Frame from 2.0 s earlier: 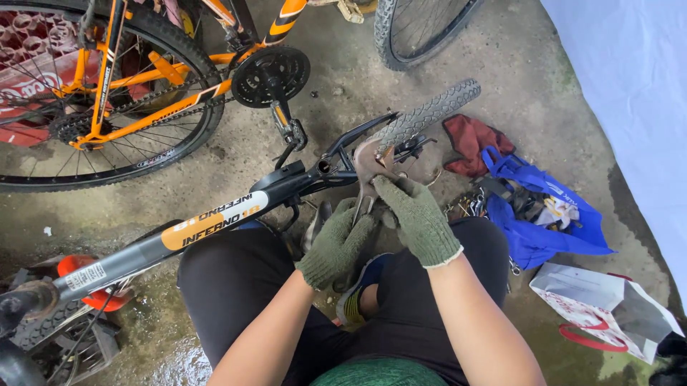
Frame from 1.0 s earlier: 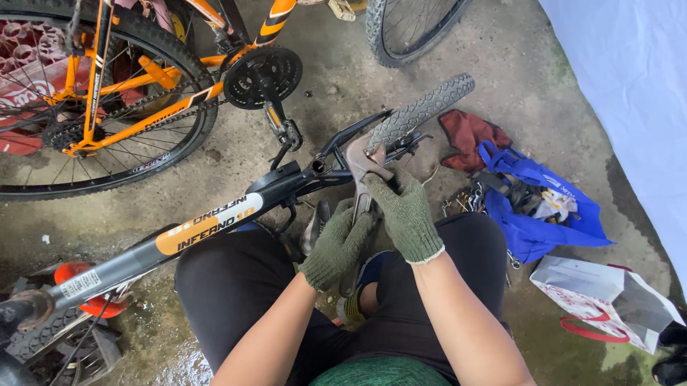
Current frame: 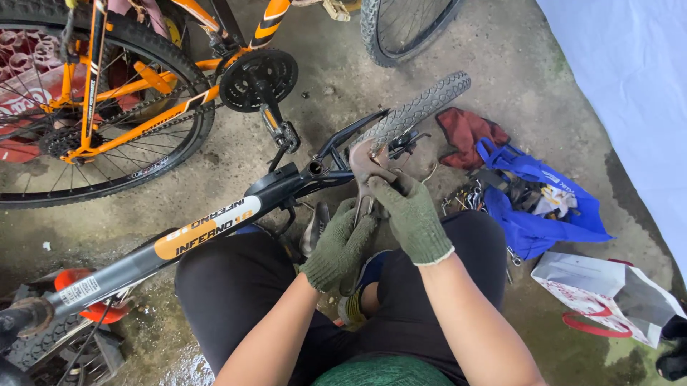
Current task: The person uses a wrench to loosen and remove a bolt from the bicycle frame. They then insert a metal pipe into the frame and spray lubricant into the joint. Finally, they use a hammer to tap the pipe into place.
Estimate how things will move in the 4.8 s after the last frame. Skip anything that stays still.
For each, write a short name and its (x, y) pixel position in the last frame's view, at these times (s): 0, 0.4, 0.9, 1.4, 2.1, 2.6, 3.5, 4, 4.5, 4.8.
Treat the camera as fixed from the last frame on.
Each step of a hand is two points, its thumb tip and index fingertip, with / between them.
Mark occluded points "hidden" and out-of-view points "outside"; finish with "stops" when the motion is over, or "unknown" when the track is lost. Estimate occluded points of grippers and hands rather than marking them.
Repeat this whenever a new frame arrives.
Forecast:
large adjustable wrench: (364, 193) (364, 194) (362, 194) (361, 193) (363, 196) (369, 198) stops
right hand: (368, 178)/(372, 180) (371, 177)/(369, 185) (376, 175)/(371, 178) (368, 176)/(368, 172) (367, 179)/(373, 171) (379, 201)/(395, 182) (380, 201)/(389, 182) (387, 200)/(396, 190) (386, 194)/(389, 165) (382, 197)/(390, 161)

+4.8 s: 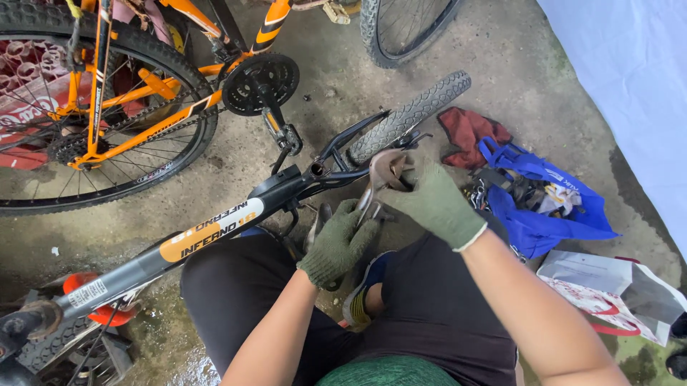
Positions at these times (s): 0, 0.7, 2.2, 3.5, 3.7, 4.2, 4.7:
large adjustable wrench: (372, 199) (375, 199) (387, 208) stops
right hand: (381, 198)/(389, 163) (385, 195)/(398, 168) (402, 209)/(412, 198) (392, 203)/(403, 175) (398, 204)/(402, 183) (395, 211)/(406, 189) (396, 205)/(401, 184)

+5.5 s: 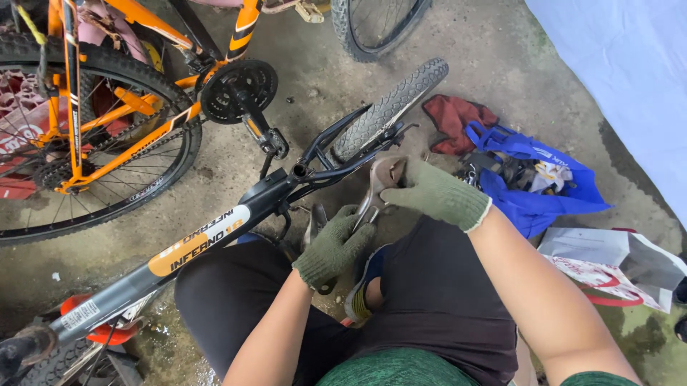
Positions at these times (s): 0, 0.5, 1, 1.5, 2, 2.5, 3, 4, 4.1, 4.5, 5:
large adjustable wrench: (371, 204) (369, 205) (368, 204) (369, 204) (371, 206) (373, 207) (376, 208) (399, 196) (413, 193) (582, 154) (488, 229)
rusty metal seat post pipe: (355, 221) (353, 219) (352, 217) (352, 220) (353, 222) (356, 219) (358, 219) (363, 200) (368, 198) (361, 186) (335, 194)
left hand: (371, 224)/(370, 228) (372, 228)/(367, 229) (370, 225)/(367, 225) (373, 225)/(369, 223) (371, 230)/(364, 234) (371, 228)/(365, 231) (372, 228)/(367, 232) (375, 223)/(371, 206) (383, 223)/(379, 206) (368, 212)/(380, 196) (345, 210)/(310, 171)
right hand: (386, 200)/(396, 192) (376, 200)/(385, 177) (362, 199)/(379, 171) (373, 200)/(384, 176) (374, 203)/(383, 179) (382, 207)/(390, 176) (381, 206)/(389, 184) (363, 196)/(372, 205) (380, 187)/(385, 197) (561, 148)/(564, 154) (460, 224)/(463, 229)

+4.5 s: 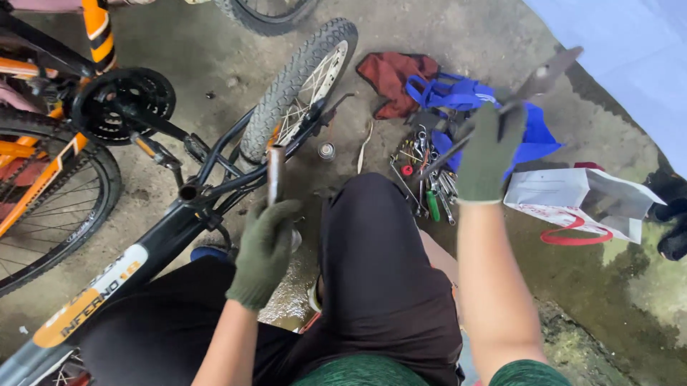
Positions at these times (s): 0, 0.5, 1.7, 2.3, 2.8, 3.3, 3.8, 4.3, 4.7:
large adjustable wrench: (499, 113) (459, 187) (432, 222) hidden hidden hidden hidden hidden hidden
rusty metal seat post pipe: (274, 198) (252, 212) (176, 229) (162, 198) (150, 182) (136, 179) (126, 198) (141, 200) (147, 209)
black Inferno 18 kids' bicycle: (163, 238) (163, 238) (163, 238) (159, 228) (137, 223) (144, 210) (117, 222) (108, 232) (108, 232)
left hand: (289, 224)/(298, 204) (264, 228)/(219, 193) (192, 239)/(158, 224) (179, 214)/(152, 201) (165, 197)/(140, 190) (152, 197)/(128, 184) (68, 191)/(121, 166) (122, 201)/(152, 184) (112, 198)/(129, 189)
right hand: (485, 105)/(488, 112) (432, 187)/(437, 191) (223, 205)/(191, 156) (190, 183)/(178, 152) (166, 171)/(149, 140) (169, 164)/(146, 130) (152, 162)/(130, 130) (163, 286)/(140, 237) (273, 192)/(280, 181)

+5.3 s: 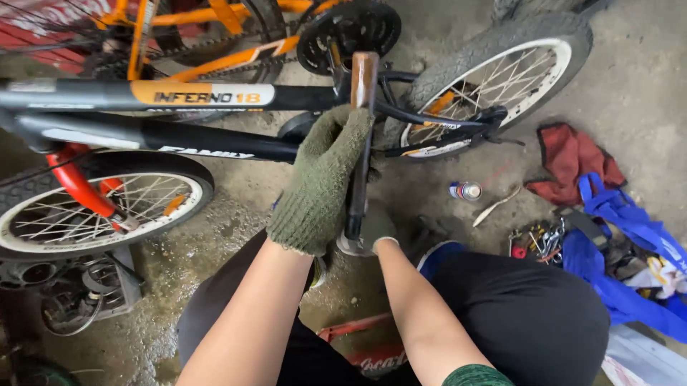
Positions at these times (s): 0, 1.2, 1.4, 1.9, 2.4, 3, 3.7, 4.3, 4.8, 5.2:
rusty metal seat post pipe: (360, 145) (372, 156) (384, 163) (408, 139) (385, 169) (403, 185) (487, 198) (513, 178) (449, 149) (438, 129)
grey bicycle saddle: (352, 238) hidden hidden (365, 248) stops
left hand: (359, 112)/(359, 115) (365, 115)/(381, 129) (367, 108)/(384, 125) (394, 75)/(414, 100) (302, 60)/(346, 67) (188, 72)/(246, 93) (439, 223)/(445, 188) (458, 179)/(454, 139) (380, 94)/(366, 68) (328, 83)/(325, 57)
right hand: (354, 210)/(367, 212) (387, 216)/(387, 220) (397, 222)/(401, 224) (406, 206)/(398, 195) (411, 232)/(421, 193) (444, 242)/(449, 204) (516, 223)/(546, 163) (637, 160)/(622, 151) (492, 202)/(497, 161) (510, 189)/(523, 143)

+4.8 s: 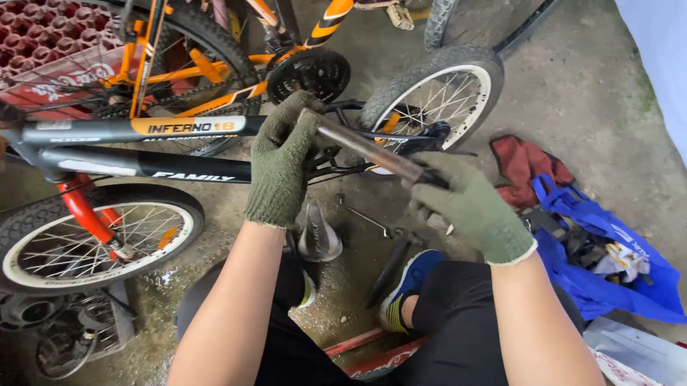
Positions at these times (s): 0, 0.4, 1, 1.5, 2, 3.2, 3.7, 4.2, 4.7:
rusty metal seat post pipe: (374, 151) (358, 135) (393, 120) (383, 155) (385, 179) (450, 159) (454, 157) (472, 149) (402, 165)
left hand: (311, 115)/(301, 98) (271, 111)/(268, 93) (322, 138)/(312, 98) (377, 185)/(362, 127) (407, 205)/(399, 151) (383, 198)/(393, 177) (378, 194)/(391, 168) (376, 171)/(387, 158) (398, 184)/(402, 155)
right hand: (415, 189)/(415, 158) (415, 172)/(417, 137) (488, 106)/(473, 115) (430, 134)/(422, 144) (415, 140)/(401, 151) (516, 117)/(485, 122) (529, 120)/(535, 111) (543, 117)/(557, 92) (450, 128)/(456, 100)

